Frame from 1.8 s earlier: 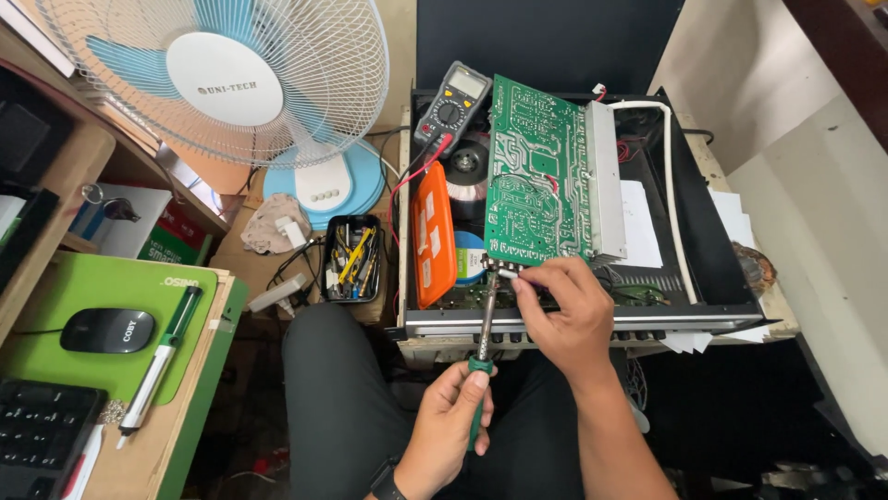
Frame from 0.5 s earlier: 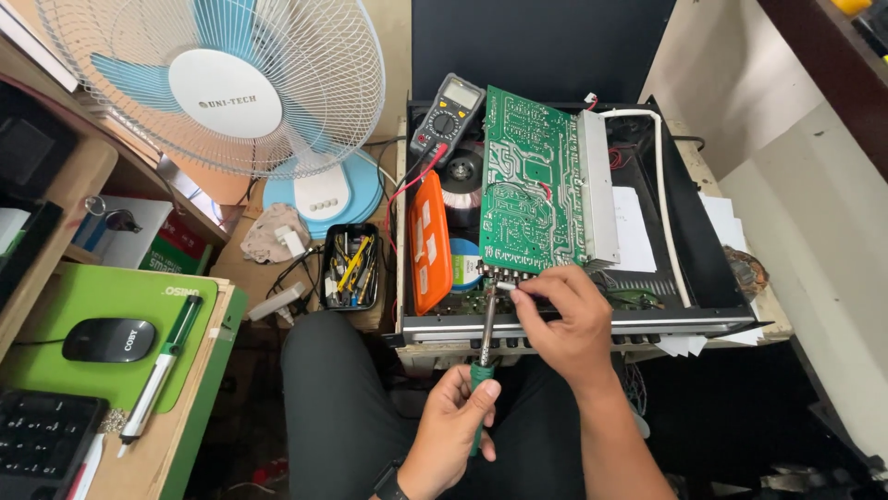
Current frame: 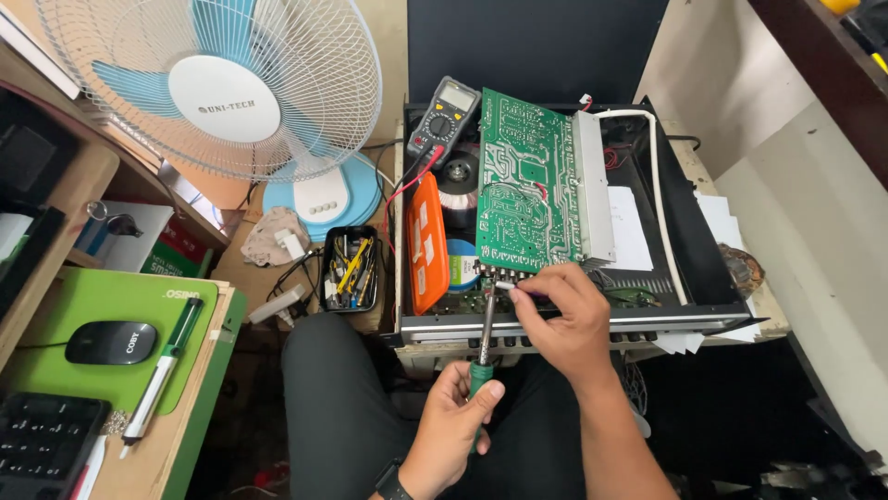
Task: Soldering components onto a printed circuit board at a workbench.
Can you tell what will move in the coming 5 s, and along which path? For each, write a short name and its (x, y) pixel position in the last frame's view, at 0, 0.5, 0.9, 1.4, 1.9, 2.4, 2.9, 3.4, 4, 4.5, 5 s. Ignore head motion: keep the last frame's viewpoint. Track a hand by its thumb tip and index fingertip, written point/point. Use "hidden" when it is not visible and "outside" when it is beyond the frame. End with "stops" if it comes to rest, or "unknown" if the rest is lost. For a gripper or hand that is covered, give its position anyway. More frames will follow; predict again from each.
green-handled soldering iron: (481, 371) (482, 383) (479, 355) (478, 345) (493, 330) (482, 329) (495, 318) (489, 299) (488, 258) (465, 262) (649, 273)
purple craft knife: (515, 287) (572, 253) (657, 210) hidden hidden hidden hidden (630, 259) stops
small coil of solder wire: hidden hidden hidden hidden hidden hidden (646, 244) (501, 328) (467, 297) (469, 306) (471, 314)
left hand: (499, 381)/(483, 389) (497, 398)/(483, 395) (479, 370)/(496, 354) (484, 366)/(484, 347) (497, 355)/(497, 333) (488, 352)/(489, 334) (497, 338)/(509, 324) (489, 322)/(507, 303) (504, 281)/(504, 255) (479, 284)/(489, 281) (506, 309)/(501, 295)
right hand: (516, 287)/(519, 288) (571, 264)/(569, 250) (661, 223)/(655, 215) (626, 248)/(625, 254) (611, 274)/(619, 276) (627, 273)/(641, 276) (653, 259)/(660, 261) (505, 321)/(507, 319) (494, 397)/(483, 406) (506, 373)/(541, 319) (724, 322)/(689, 295)

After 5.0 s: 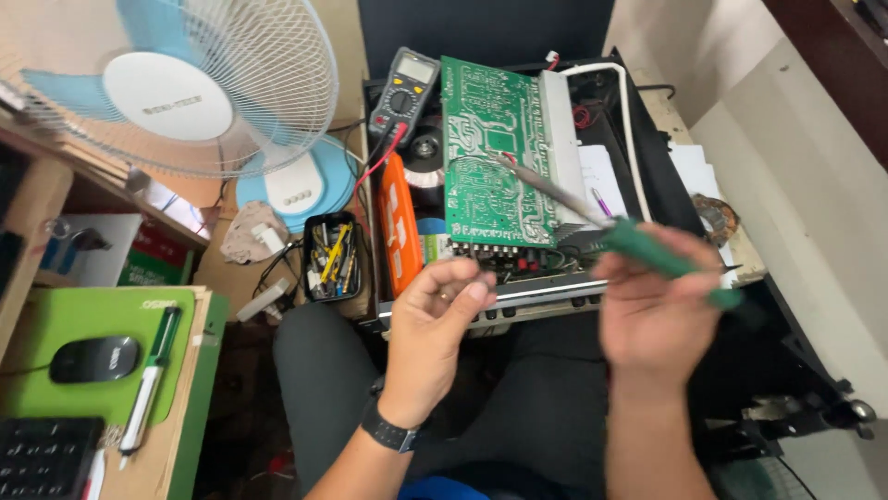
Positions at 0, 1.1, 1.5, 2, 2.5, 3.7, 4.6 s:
green-handled soldering iron: (620, 235) (780, 282) (806, 283) (749, 252) (661, 241) (634, 263) (634, 263)
small coil of solder wire: (447, 293) (501, 257) (499, 253) (501, 256) (494, 239) (471, 245) (472, 245)
left hand: (480, 285)/(475, 271) (534, 252)/(535, 244) (531, 253)/(530, 243) (529, 252)/(533, 244) (518, 242)/(514, 220) (489, 240)/(482, 225) (489, 242)/(481, 229)
right hand: (694, 277)/(660, 253) (789, 293)/(793, 289) (811, 291)/(812, 291) (749, 270)/(762, 259) (681, 258)/(687, 244) (661, 260)/(649, 262) (658, 259)/(646, 262)

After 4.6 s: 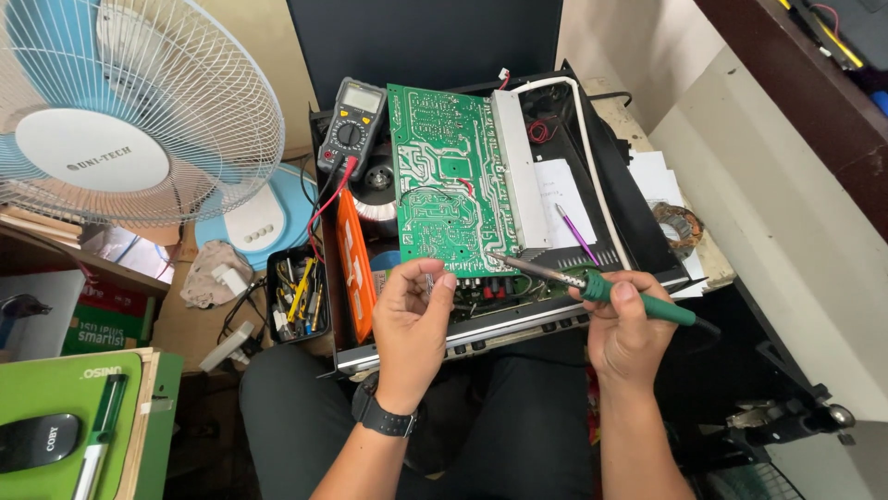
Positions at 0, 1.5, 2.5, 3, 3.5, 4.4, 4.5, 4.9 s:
green-handled soldering iron: (595, 286) (594, 287) (587, 261) stops
right hand: (618, 281)/(608, 283) (617, 281)/(609, 284) (621, 264)/(616, 257) (618, 252)/(612, 255) stops

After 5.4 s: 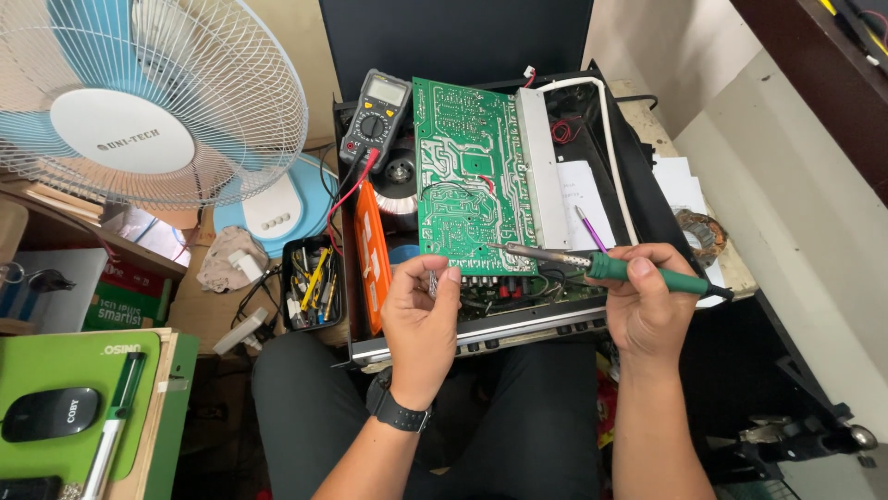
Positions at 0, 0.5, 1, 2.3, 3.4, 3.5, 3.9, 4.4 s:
green-handled soldering iron: (601, 265) (601, 265) (601, 265) (611, 240) (539, 254) (534, 257) (533, 248) (566, 241)
small coil of solder wire: (433, 283) (433, 283) (432, 283) (492, 299) (501, 307) (498, 311) (476, 312) (430, 305)
left hand: (449, 272)/(439, 261) (449, 272)/(440, 260) (448, 272)/(439, 260) (485, 307)/(489, 295) (491, 369)/(489, 350) (481, 369)/(482, 349) (456, 367)/(463, 341) (422, 323)/(428, 313)
right hand: (638, 258)/(631, 261) (638, 259)/(632, 260) (637, 258)/(631, 260) (647, 253)/(638, 240) (523, 310)/(540, 292) (517, 310)/(537, 293) (503, 304)/(526, 283) (596, 282)/(584, 257)

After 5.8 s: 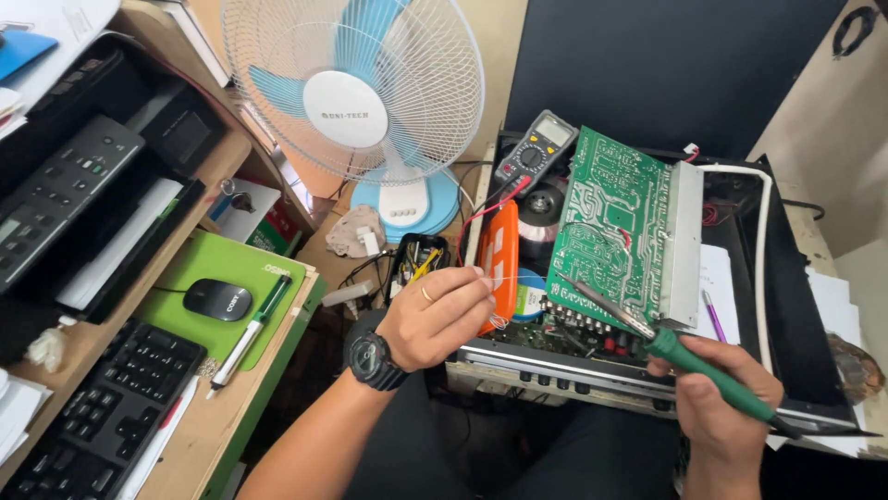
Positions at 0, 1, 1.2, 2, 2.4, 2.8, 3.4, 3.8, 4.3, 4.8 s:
green-handled soldering iron: (665, 343) (692, 313) (690, 324) (691, 328) stops
small coil of solder wire: (494, 279) (528, 273) (535, 284) stops
left hand: (490, 302)/(490, 299) (534, 274)/(541, 268) (546, 277)/(555, 268) (552, 285)/(557, 281) stops
right hand: (686, 375)/(688, 336) (715, 326)/(712, 315) (716, 328)/(707, 321) (713, 333)/(704, 322) stops

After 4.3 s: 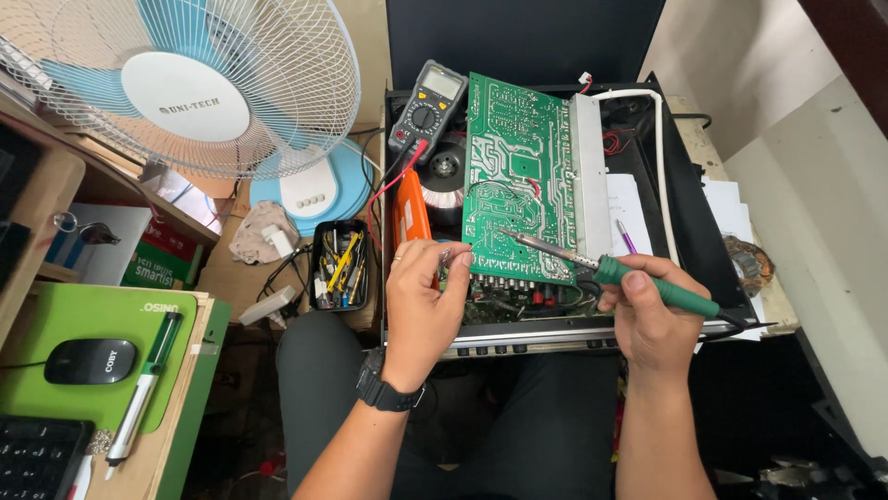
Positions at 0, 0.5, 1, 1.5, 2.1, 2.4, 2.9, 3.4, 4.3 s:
right hand: (632, 273)/(622, 262) (631, 271)/(622, 261) (633, 271)/(623, 261) (633, 273)/(623, 262) (634, 273)/(626, 261) (630, 286)/(636, 264) (622, 290)/(628, 269) stops

